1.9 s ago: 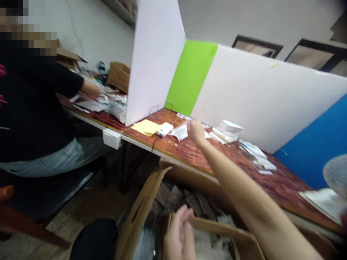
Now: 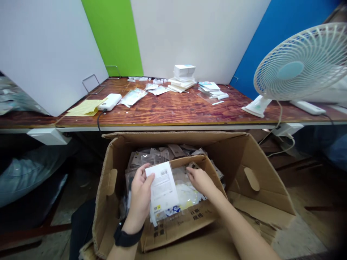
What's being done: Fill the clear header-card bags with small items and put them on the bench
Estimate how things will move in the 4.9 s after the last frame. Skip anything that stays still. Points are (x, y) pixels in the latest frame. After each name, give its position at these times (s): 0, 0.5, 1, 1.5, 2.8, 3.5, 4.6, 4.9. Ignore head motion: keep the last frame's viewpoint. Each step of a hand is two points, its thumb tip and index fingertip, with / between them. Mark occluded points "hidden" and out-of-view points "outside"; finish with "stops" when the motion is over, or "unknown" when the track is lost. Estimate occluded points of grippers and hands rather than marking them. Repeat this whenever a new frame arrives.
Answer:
clear bag with white header card: (162, 188) (171, 198) (169, 196) (179, 203) (178, 205) (177, 203) (183, 210) (177, 193)
left hand: (156, 172)/(149, 164) (171, 179)/(169, 173) (164, 172)/(163, 171) (164, 179)/(165, 176) unknown
right hand: (190, 172)/(189, 171) (178, 177)/(174, 173) (178, 175)/(177, 164) (187, 177)/(182, 173) (197, 191)/(189, 185) (196, 194)/(188, 184) (183, 184)/(177, 186) (184, 177)/(184, 179)

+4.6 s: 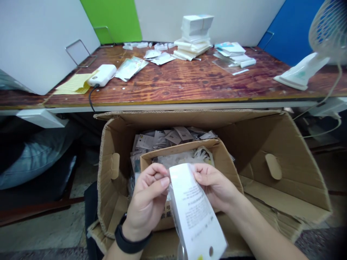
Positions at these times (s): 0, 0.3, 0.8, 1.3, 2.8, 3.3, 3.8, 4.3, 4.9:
clear bag with white header card: (195, 213) (186, 187) (191, 198) (199, 203) hidden hidden hidden hidden hidden
clear bag with white header card: (132, 67) (132, 67) (132, 67) (132, 67) (120, 68) (134, 97) (181, 192) (193, 178) (183, 188)
white adhesive backing strip: hidden hidden hidden hidden hidden (92, 19) (178, 152) (182, 148) (185, 145)
left hand: (170, 178)/(165, 174) (178, 170)/(172, 157) (177, 172)/(185, 171) (169, 178)/(168, 154) unknown
right hand: (194, 177)/(186, 178) (195, 168)/(194, 169) (194, 173)/(192, 172) (204, 168)/(200, 170) (129, 86)/(122, 85) (113, 44)/(111, 45) (189, 161)/(173, 157) (197, 160)/(190, 159) (192, 168)/(186, 160)

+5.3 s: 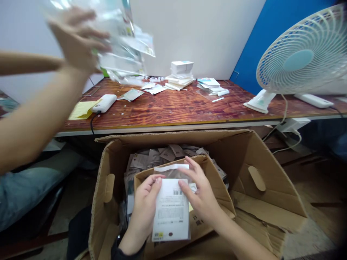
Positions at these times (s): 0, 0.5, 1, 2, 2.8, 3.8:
clear bag with white header card: (171, 207) (182, 221) (180, 212) (181, 196) (188, 202) (174, 168)
white adhesive backing strip: (171, 168) (175, 189) (178, 197) hidden hidden (171, 186)
left hand: (163, 178)/(165, 179) (162, 187)/(164, 184) (160, 196)/(161, 196) (175, 192)/(173, 204) (180, 196)/(181, 204) (161, 177)/(162, 177)
right hand: (181, 182)/(179, 169) (192, 184)/(187, 181) (196, 190)/(191, 189) (190, 175)/(186, 178) (190, 180)/(188, 186) (181, 184)/(185, 172)

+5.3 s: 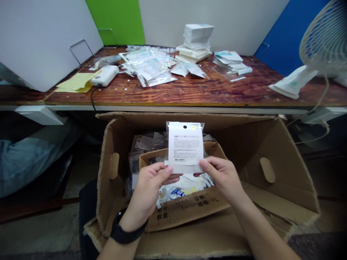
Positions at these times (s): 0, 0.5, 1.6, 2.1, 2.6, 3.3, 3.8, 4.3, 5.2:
clear bag with white header card: (185, 147) (192, 152) (188, 152) (161, 141) (172, 142) (177, 143) (174, 145) (173, 145) (178, 150)
white adhesive backing strip: (185, 170) (179, 173) (182, 174) (221, 156) hidden hidden hidden hidden hidden
left hand: (174, 166)/(179, 164) (177, 174)/(185, 172) (178, 176)/(185, 181) (157, 160)/(159, 159) (163, 161)/(166, 160) (167, 163)/(170, 161) (158, 163)/(166, 161) (160, 155)/(166, 148) (168, 158)/(173, 155)
right hand: (200, 162)/(198, 173) (187, 176)/(178, 174) (185, 176)/(186, 181) (226, 144)/(228, 147) (201, 160)/(203, 159) (196, 162)/(197, 164) (194, 165)/(195, 169) (196, 164)/(197, 170) (196, 159)/(194, 166)

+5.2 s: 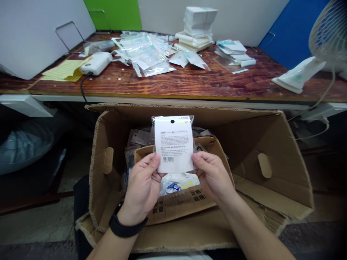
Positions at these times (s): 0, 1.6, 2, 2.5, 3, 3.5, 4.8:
clear bag with white header card: (173, 144) (182, 134) hidden hidden hidden hidden hidden
clear bag with white header card: (159, 69) (159, 69) (159, 69) (159, 69) (154, 68) (174, 118) (165, 181)
left hand: (163, 153)/(168, 150) (145, 150)/(162, 143) (133, 153)/(143, 147) (121, 151)/(128, 145) unknown
right hand: (192, 154)/(190, 162) (201, 145)/(193, 143) (211, 141)/(204, 138) (172, 90)/(172, 92) (139, 81)/(140, 76) (173, 37)/(173, 38) (178, 158)/(169, 153)

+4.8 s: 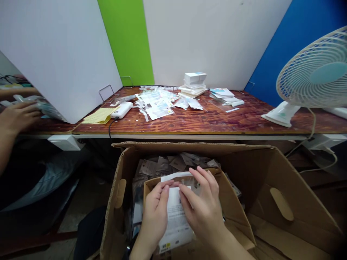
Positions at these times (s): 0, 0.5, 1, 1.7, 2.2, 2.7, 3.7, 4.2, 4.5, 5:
clear bag with white header card: (175, 217) (181, 203) (184, 203) (180, 193) (179, 215) (175, 216) (179, 183) (175, 171) (176, 170) (176, 168)
left hand: (169, 184)/(175, 182) (177, 203)/(186, 198) (180, 206)/(188, 201) (166, 196)/(180, 180) (165, 185)/(168, 183) (163, 184)/(165, 184) (167, 185)/(171, 186) (161, 193)/(162, 191) (160, 189)/(155, 188) (163, 186)/(159, 178)
right hand: (186, 192)/(178, 186) (187, 194)/(178, 195) (187, 192)/(184, 196) (183, 198)/(178, 184) (188, 192)/(182, 188) (184, 192)/(180, 188) (194, 185)/(193, 188) (192, 192)/(192, 191) (193, 192)/(193, 194) (192, 188)/(194, 177)

